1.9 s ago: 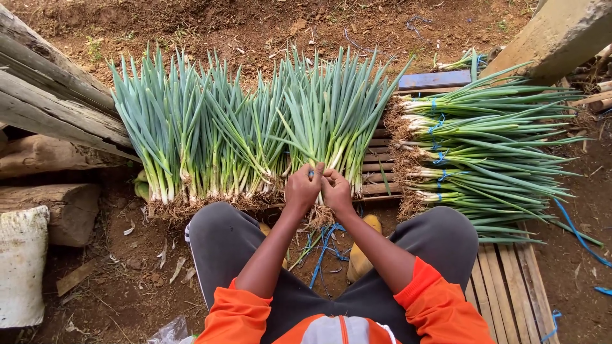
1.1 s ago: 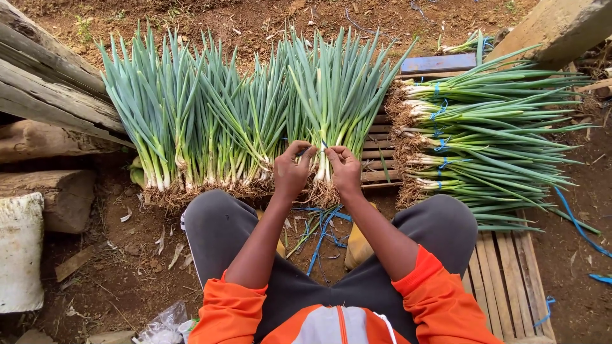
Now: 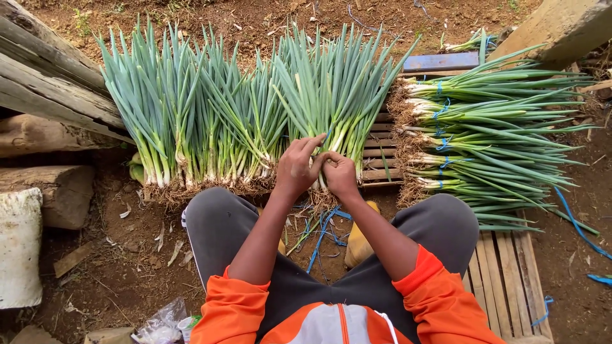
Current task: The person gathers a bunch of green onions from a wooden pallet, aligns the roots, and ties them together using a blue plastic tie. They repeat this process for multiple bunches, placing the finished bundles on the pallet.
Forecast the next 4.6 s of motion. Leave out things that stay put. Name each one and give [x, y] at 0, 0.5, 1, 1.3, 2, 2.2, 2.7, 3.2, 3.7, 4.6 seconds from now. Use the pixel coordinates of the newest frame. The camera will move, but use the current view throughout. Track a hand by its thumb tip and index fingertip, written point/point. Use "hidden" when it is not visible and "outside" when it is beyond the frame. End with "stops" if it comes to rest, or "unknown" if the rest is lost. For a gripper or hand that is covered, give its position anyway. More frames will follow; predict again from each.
blue plastic tie: [327, 141] [331, 139] [321, 140] [327, 146] [326, 143] [324, 150] stops
left hand: [327, 152]/[324, 138] [321, 155]/[321, 152] [322, 155]/[321, 158] [321, 155]/[319, 157] stops
right hand: [320, 160]/[317, 158] [324, 149]/[323, 150] [326, 149]/[323, 152] [327, 156]/[324, 154] [330, 156]/[328, 153] [330, 154]/[326, 153] [328, 152]/[332, 151] [321, 159]/[323, 157] stops

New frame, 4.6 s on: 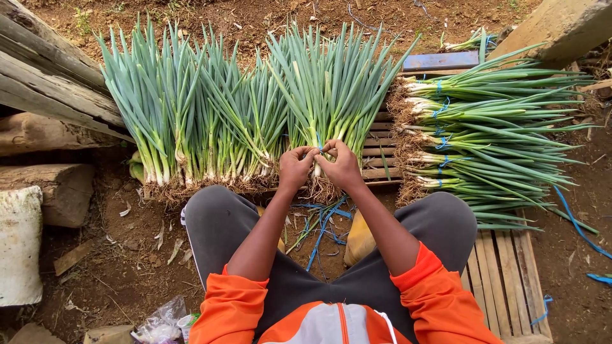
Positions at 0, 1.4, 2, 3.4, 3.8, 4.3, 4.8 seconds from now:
right hand: [318, 160]/[323, 153] [333, 152]/[326, 149] [329, 153]/[327, 154] [331, 147]/[326, 150] [324, 153]/[322, 147] [321, 156]/[321, 153] [320, 161]/[318, 161]

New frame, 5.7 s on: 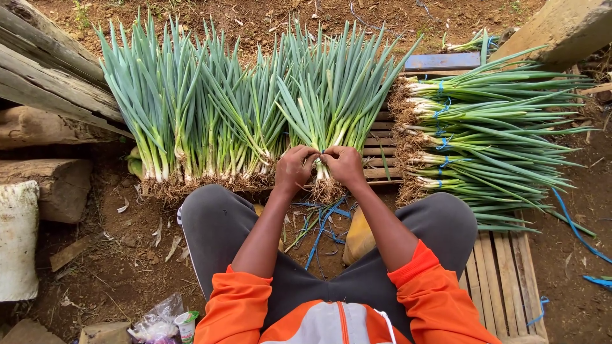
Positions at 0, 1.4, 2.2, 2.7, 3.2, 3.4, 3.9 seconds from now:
right hand: [324, 159]/[321, 155] [326, 154]/[322, 151] [328, 152]/[326, 152] [331, 151]/[327, 152] [332, 159]/[333, 149] [331, 162]/[336, 150] [332, 162]/[338, 155]

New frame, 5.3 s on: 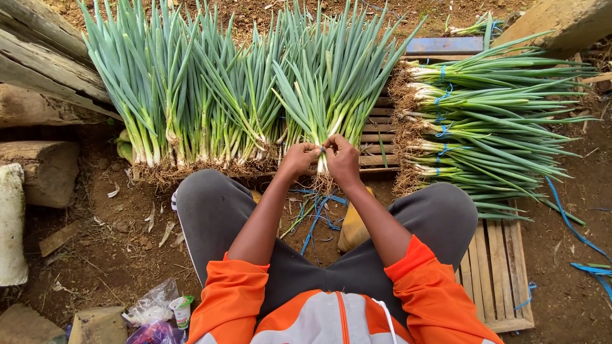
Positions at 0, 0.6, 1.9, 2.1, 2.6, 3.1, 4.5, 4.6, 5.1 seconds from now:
bunch of green onions: [317, 99] [317, 100] [323, 100] [324, 100] [324, 100] [323, 101] [376, 99] [388, 96] [522, 150]
blue plastic tie: [322, 148] [322, 150] [323, 150] [324, 151] [322, 150] [321, 149] [335, 162] [342, 158] [437, 164]
left hand: [319, 151]/[319, 150] [318, 152]/[317, 151] [319, 151]/[320, 153] [320, 151]/[319, 153] [315, 149]/[316, 152] [311, 147]/[313, 149] [340, 182]/[337, 139] [341, 180]/[335, 139] [394, 174]/[393, 156]
right hand: [327, 148]/[325, 148] [326, 153]/[324, 149] [331, 155]/[329, 156] [330, 157]/[329, 159] [330, 158]/[328, 159] [331, 157]/[329, 157] [369, 108]/[354, 111] [377, 104]/[370, 104] [537, 136]/[519, 125]

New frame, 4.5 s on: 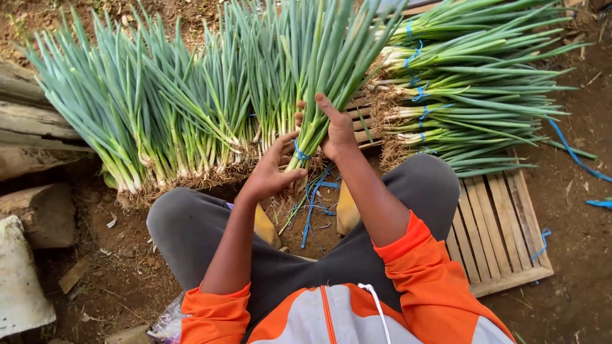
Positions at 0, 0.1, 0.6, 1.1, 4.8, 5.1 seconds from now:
bunch of green onions: [327, 81] [338, 76] [486, 106] [538, 141] [476, 142] [476, 142]
blue plastic tie: [300, 154] [304, 149] [397, 137] [448, 154] [432, 147] [432, 147]
left hand: [306, 174]/[297, 131] [307, 172]/[295, 130] [362, 154]/[360, 136] [415, 160]/[411, 150] [325, 209]/[322, 202] [328, 206]/[326, 205]
right hand: [323, 92]/[312, 97] [328, 87]/[323, 88] [492, 90]/[475, 81] [606, 111]/[596, 102] [473, 115]/[464, 113] [472, 126]/[466, 124]

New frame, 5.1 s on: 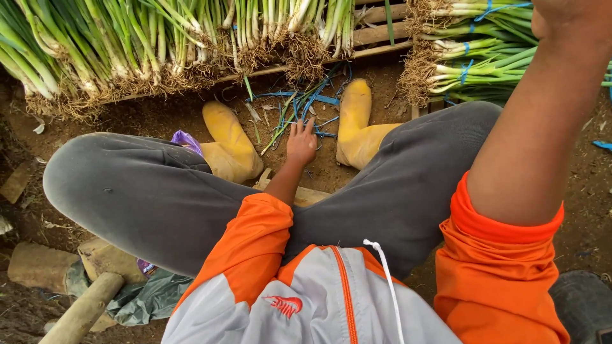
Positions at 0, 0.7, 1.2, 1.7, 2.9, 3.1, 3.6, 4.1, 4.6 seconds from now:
blue plastic tie: hidden [301, 112] [309, 58] [232, 4] outside outside [253, 12] [314, 56] [327, 45]
left hand: [314, 136]/[312, 134] [295, 123]/[292, 115] [275, 73]/[276, 73] [163, 6]/[169, 9] outside/[64, 2] outside/[76, 3] [239, 53]/[242, 53] [293, 110]/[297, 112] [288, 121]/[292, 123]

